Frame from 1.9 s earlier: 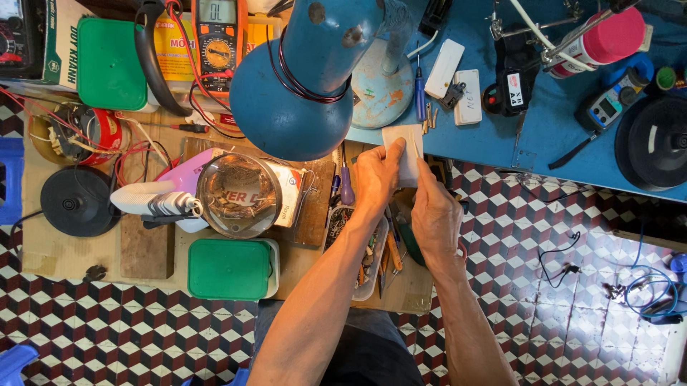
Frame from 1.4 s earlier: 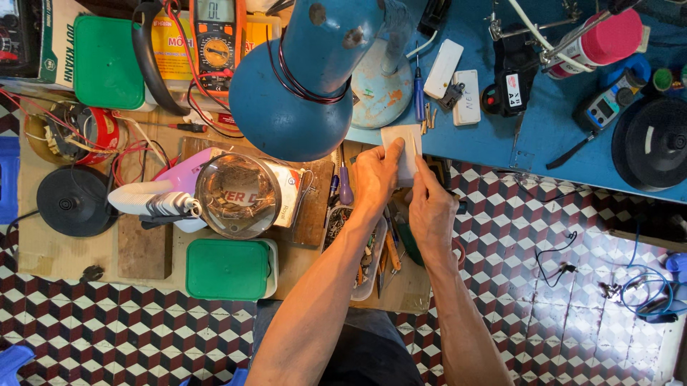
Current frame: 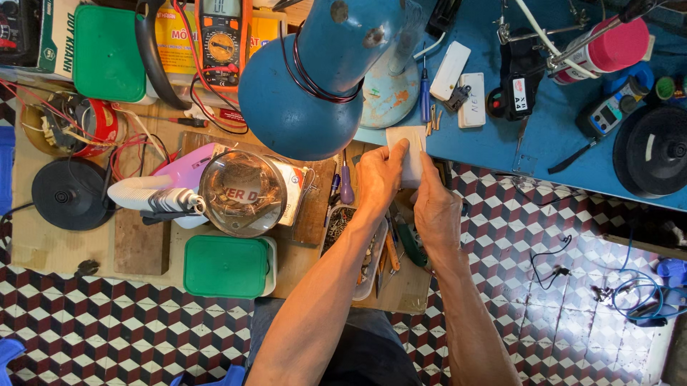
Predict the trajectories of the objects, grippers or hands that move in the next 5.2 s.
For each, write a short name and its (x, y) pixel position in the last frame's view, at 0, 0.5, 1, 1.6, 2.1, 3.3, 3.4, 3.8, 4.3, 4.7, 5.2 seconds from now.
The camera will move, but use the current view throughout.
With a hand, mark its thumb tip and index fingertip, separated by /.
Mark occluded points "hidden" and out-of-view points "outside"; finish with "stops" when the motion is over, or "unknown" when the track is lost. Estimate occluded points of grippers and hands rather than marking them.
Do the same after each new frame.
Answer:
white square block: (408, 151) (409, 151) (409, 152) (407, 151) (407, 151) (307, 262) (313, 267) (297, 290) (304, 288) (279, 290) hidden
thin wooden stick: (421, 148) (422, 149) (423, 149) (421, 145) (422, 147) (363, 261) (343, 264) (332, 268) (326, 290) (295, 297) (294, 300)
left hand: (405, 141)/(403, 157) (405, 140)/(402, 159) (405, 141)/(403, 160) (403, 140)/(401, 159) (403, 140)/(402, 160) (298, 246)/(301, 256) (301, 254)/(303, 265) (280, 279)/(295, 286) (216, 318)/(234, 254) (188, 306)/(190, 247) (204, 314)/(212, 257)
right hand: (425, 180)/(425, 156) (424, 175)/(424, 154) (425, 173)/(424, 152) (424, 175)/(425, 152) (425, 171)/(427, 151) (374, 271)/(366, 269) (352, 280)/(343, 280) (326, 282)/(328, 284) (312, 296)/(314, 305) (280, 302)/(279, 319) (280, 303)/(274, 312)

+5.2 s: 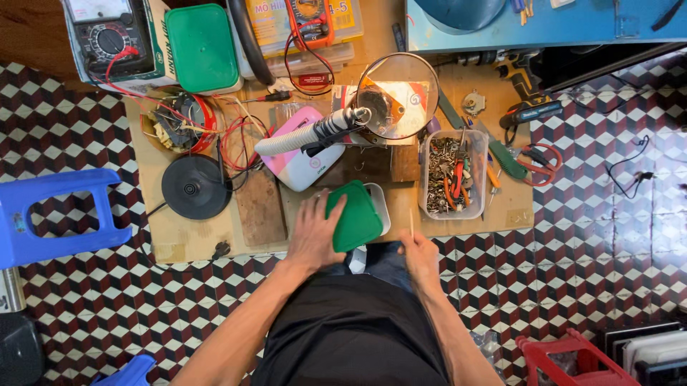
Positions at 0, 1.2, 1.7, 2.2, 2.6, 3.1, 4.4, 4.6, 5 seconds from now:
thin wooden stick: (412, 226) (432, 169) (459, 119) (478, 136) (496, 142) (457, 130) (418, 93) (417, 104) (507, 106)
gooseneck magnifier with pink and white base: (328, 129) (328, 129) (328, 129) (328, 129) (328, 129) (328, 129) (316, 131) (315, 133) (320, 137)
left hand: (340, 254)/(340, 194) (401, 180)/(392, 161) (463, 119)/(456, 102) (427, 121)/(434, 123) (393, 159)/(404, 166) (330, 138)/(291, 75) (301, 143)/(296, 116) (301, 146)/(293, 118) (289, 137)/(279, 117)
right hand: (401, 232)/(396, 244) (431, 181)/(418, 183) (463, 136)/(457, 137) (485, 145)/(478, 122) (490, 139)/(476, 132) (448, 118)/(440, 110) (406, 86)/(402, 60) (403, 96)/(400, 71) (498, 94)/(489, 76)

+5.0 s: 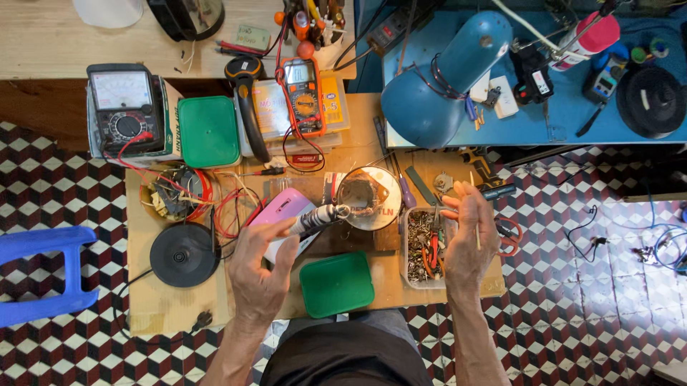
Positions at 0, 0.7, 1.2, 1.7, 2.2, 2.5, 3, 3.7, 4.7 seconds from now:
thin wooden stick: (474, 209) (453, 220) (448, 217) (423, 217) (396, 213) (393, 192) (390, 157) (389, 172) hidden
white printed box with orange part on top: (365, 197) (365, 197) (365, 197) (365, 197) (365, 197) (364, 190) (366, 188) (360, 188) (370, 184)
left hand: (299, 237)/(290, 219) (506, 87)/(490, 22) (499, 93)/(488, 27) (466, 80)/(433, 20) (339, 253)/(331, 232) (327, 233)/(315, 221) (347, 225)/(320, 188) (339, 211)/(347, 202) (378, 210)/(332, 168)
right hand: (466, 201)/(458, 183) (448, 205)/(438, 198) (442, 200)/(432, 194) (411, 203)/(407, 196) (368, 221)/(393, 184) (346, 219)/(385, 172) (370, 214)/(378, 161) (382, 206)/(376, 154) (383, 206)/(368, 155)

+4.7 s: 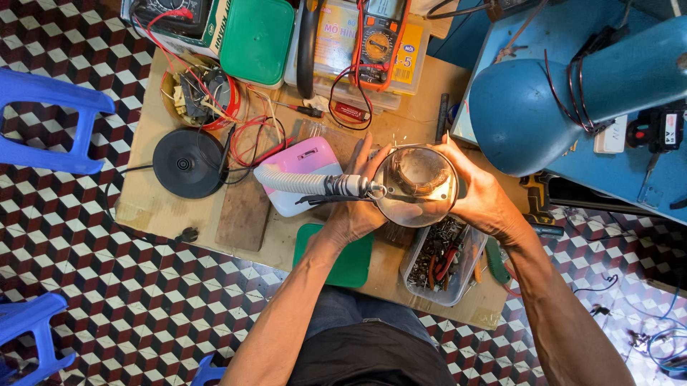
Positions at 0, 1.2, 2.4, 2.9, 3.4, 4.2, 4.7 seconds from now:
left hand: (416, 215)/(387, 146) (420, 197)/(402, 146) (420, 200)/(407, 155) (420, 202)/(408, 154) (420, 204)/(406, 157) stops
right hand: (423, 212)/(432, 148) (506, 181)/(493, 176) (456, 168)/(457, 159) stops

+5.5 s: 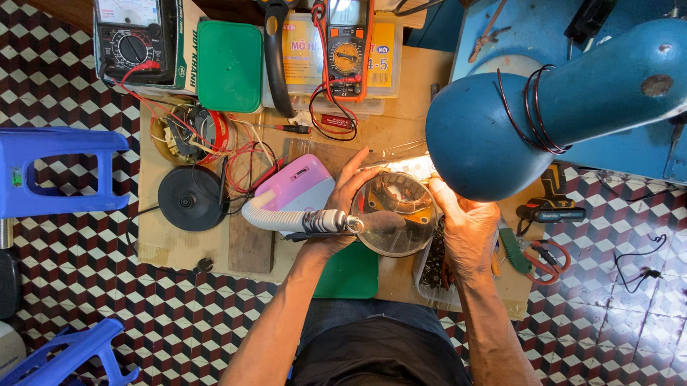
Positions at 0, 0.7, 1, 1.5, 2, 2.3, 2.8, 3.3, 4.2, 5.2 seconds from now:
thin wooden stick: hidden hidden hidden hidden hidden hidden hidden (448, 181) hidden (463, 197)
left hand: (401, 229)/(382, 170) (394, 223)/(382, 171) (401, 221)/(383, 164) (397, 224)/(381, 169) (399, 222)/(381, 167) (395, 223)/(382, 170) (396, 222)/(381, 163) (391, 219)/(377, 165) (397, 219)/(382, 166) (394, 228)/(386, 166)
right hand: (435, 184)/(436, 172) (432, 180)/(431, 165) (438, 179)/(436, 167) (439, 178)/(435, 169) (439, 180)/(435, 171) (440, 178)/(436, 167) (437, 181)/(435, 171) (437, 180)/(435, 173) (436, 184)/(435, 170) (434, 194)/(431, 185)

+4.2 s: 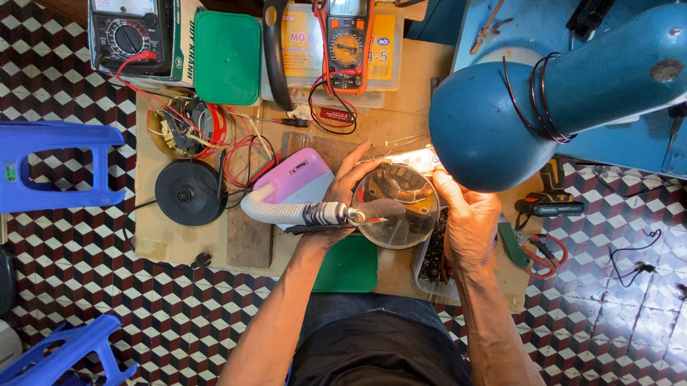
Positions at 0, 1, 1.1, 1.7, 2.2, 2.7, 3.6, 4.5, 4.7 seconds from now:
right hand: (439, 178)/(438, 163) (436, 188)/(433, 179) (435, 189)/(431, 182) (434, 185)/(429, 177) (435, 180)/(435, 170) (435, 174)/(435, 159) stops

